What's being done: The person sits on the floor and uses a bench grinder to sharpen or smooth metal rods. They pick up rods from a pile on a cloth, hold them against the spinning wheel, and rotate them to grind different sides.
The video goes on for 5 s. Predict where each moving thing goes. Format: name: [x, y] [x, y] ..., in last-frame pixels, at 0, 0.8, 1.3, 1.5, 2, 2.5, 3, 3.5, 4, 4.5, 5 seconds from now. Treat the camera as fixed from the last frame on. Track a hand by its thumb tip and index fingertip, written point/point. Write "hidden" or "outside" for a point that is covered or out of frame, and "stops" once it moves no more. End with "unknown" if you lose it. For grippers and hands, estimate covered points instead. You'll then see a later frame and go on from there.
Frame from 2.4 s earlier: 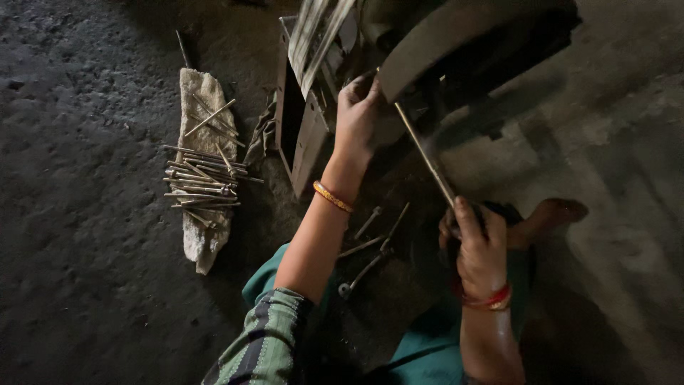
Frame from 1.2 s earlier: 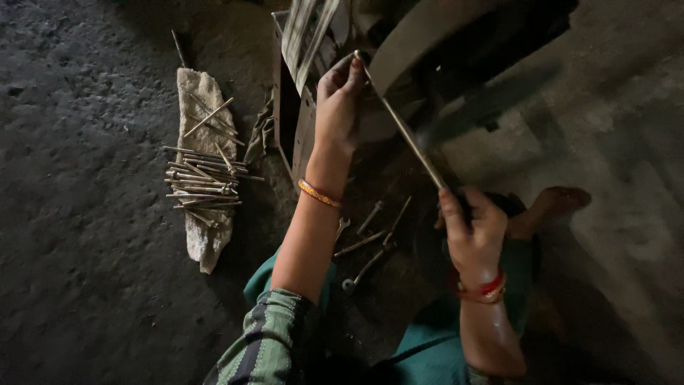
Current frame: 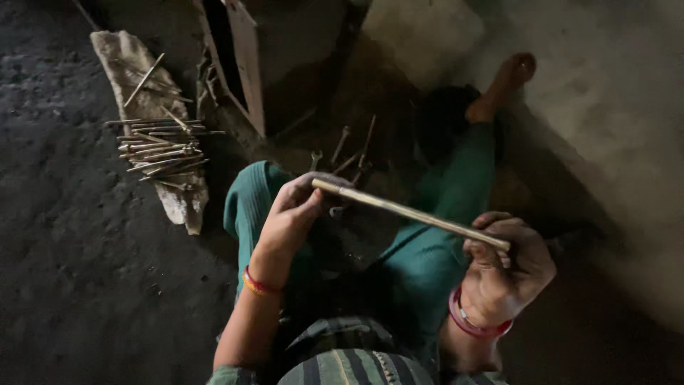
smooth shiny metal rod: [411, 214] [394, 260] [213, 225] [171, 187] [172, 151] hidden hidden hidden hidden hidden hidden
metal rod with threaded ends: [345, 165] [345, 165] [345, 165] [345, 165] [345, 165] [345, 165] [345, 165] [414, 232] [432, 235] [401, 284] [401, 268]
left hand: [325, 189]/[341, 181] [386, 279]/[394, 276] [214, 209]/[217, 208] [186, 165]/[179, 166] [291, 158]/[287, 152] [280, 180]/[264, 166] [285, 213]/[281, 217] [285, 249]/[284, 254] [299, 234]/[296, 238] [320, 226]/[312, 230] [312, 226]/[304, 224]
right hand: [476, 236]/[480, 240] [447, 269]/[458, 248] [397, 251]/[405, 241] [391, 259]/[398, 246] [375, 263]/[380, 250] [388, 239]/[394, 231] [422, 259]/[424, 265] [416, 241]/[410, 229] [417, 244]/[414, 234] [386, 287]/[384, 278] [437, 262]/[439, 256]

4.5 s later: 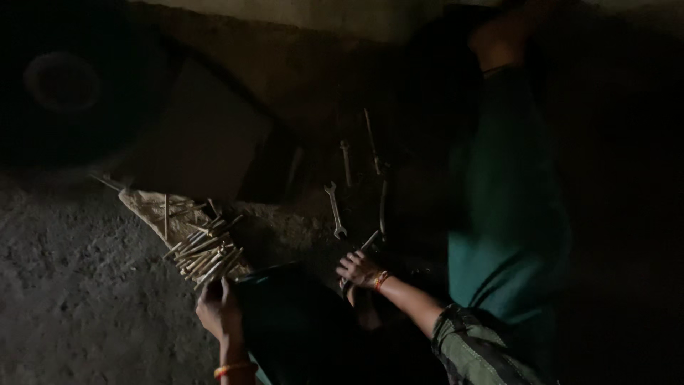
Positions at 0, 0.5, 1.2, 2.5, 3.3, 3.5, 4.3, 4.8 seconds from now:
metal rod with threaded ends: [360, 251] [340, 248] [334, 318] [326, 302] [360, 310] [361, 319] [336, 332] [334, 335]
left hand: [223, 273]/[222, 277] [214, 280]/[208, 280] outside [235, 356]/[242, 360] [265, 370]/[250, 358] [269, 368]/[253, 354] outside outside
right hand: [333, 276]/[330, 266] [356, 235]/[356, 227] [392, 343]/[390, 332] [407, 334]/[381, 312] [443, 313]/[421, 310] [415, 333]/[425, 337] [331, 282]/[344, 302] [381, 289]/[376, 326]

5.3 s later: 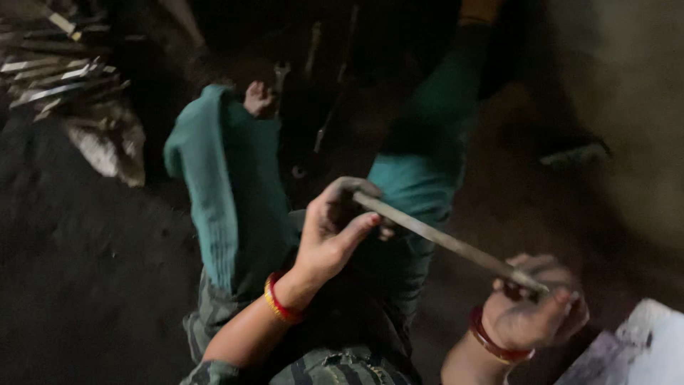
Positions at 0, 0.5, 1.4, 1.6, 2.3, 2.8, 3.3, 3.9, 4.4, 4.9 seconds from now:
metal rod with threaded ends: [450, 243] [454, 237] [473, 127] [449, 31] outside outside [478, 7] [479, 20] outside outside
left hand: [375, 214]/[375, 193] [365, 203]/[362, 180] [369, 47]/outside outside outside outside outside outside outside outside
right hand: [565, 288]/[524, 289] [552, 282]/[547, 271] [532, 214]/[541, 179] [504, 153]/[527, 121] [505, 13]/outside [519, 42]/[539, 21] [521, 129]/[542, 126] [539, 150]/[571, 129] [493, 86]/[536, 56] [471, 72]/[524, 44]

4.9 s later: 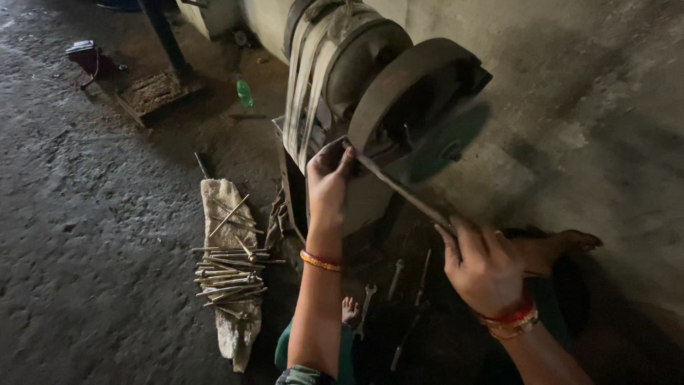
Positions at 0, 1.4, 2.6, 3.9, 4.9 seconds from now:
metal rod with threaded ends: [402, 190] [413, 200] [422, 232] [434, 227] [443, 233]
left hand: [353, 148]/[355, 140] [361, 159]/[360, 147] [354, 192]/[351, 183] [365, 174]/[368, 169] [368, 175]/[371, 166]
right hand: [442, 231]/[458, 220] [460, 229]/[470, 230] [491, 263]/[498, 255] [486, 267]/[498, 266] [502, 271]/[505, 272]

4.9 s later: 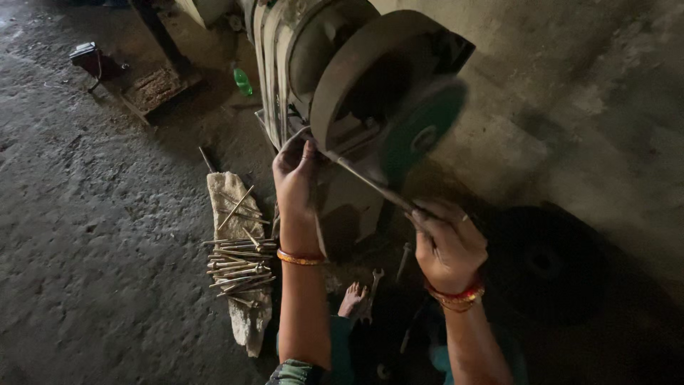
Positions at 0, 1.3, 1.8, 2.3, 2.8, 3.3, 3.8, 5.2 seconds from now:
metal rod with threaded ends: [374, 184] [370, 193] [371, 191] [369, 191] [375, 182] [371, 175] [362, 181] [358, 179]
left hand: [310, 141]/[314, 134] [319, 138]/[324, 141] [322, 138]/[325, 132] [320, 139]/[321, 132] [321, 134]/[317, 124] [311, 128]/[310, 118] [304, 134]/[304, 123] [294, 131]/[299, 127]
right hand: [418, 208]/[419, 209] [409, 238]/[416, 235] [402, 233]/[413, 235] [402, 233]/[412, 232] [416, 224]/[426, 219] [406, 209]/[418, 207] [398, 217]/[406, 213] [395, 207]/[400, 202]

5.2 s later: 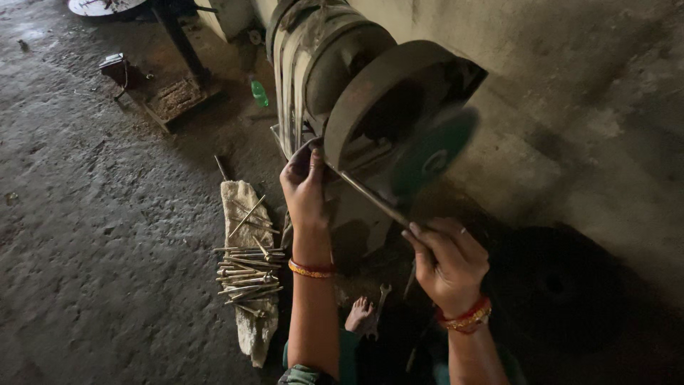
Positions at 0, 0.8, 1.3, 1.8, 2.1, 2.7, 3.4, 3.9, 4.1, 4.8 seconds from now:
metal rod with threaded ends: [376, 199] [380, 202] [390, 205] [382, 199] [378, 200] [368, 194] [385, 193] [386, 189] [381, 189] [375, 185]
left hand: [317, 149]/[322, 145] [326, 152]/[327, 142] [340, 157]/[345, 155] [330, 153]/[332, 141] [321, 150]/[326, 145] [312, 151]/[320, 147] [333, 149]/[334, 136] [336, 152]/[341, 151] [331, 151]/[336, 144] [322, 148]/[328, 142]
right hand: [411, 230]/[417, 225] [416, 239]/[423, 237] [432, 243]/[438, 242] [421, 232]/[427, 237] [412, 227]/[419, 228] [407, 221]/[411, 218] [429, 226]/[430, 224] [435, 224]/[435, 225] [426, 222]/[427, 225] [420, 213]/[420, 212]

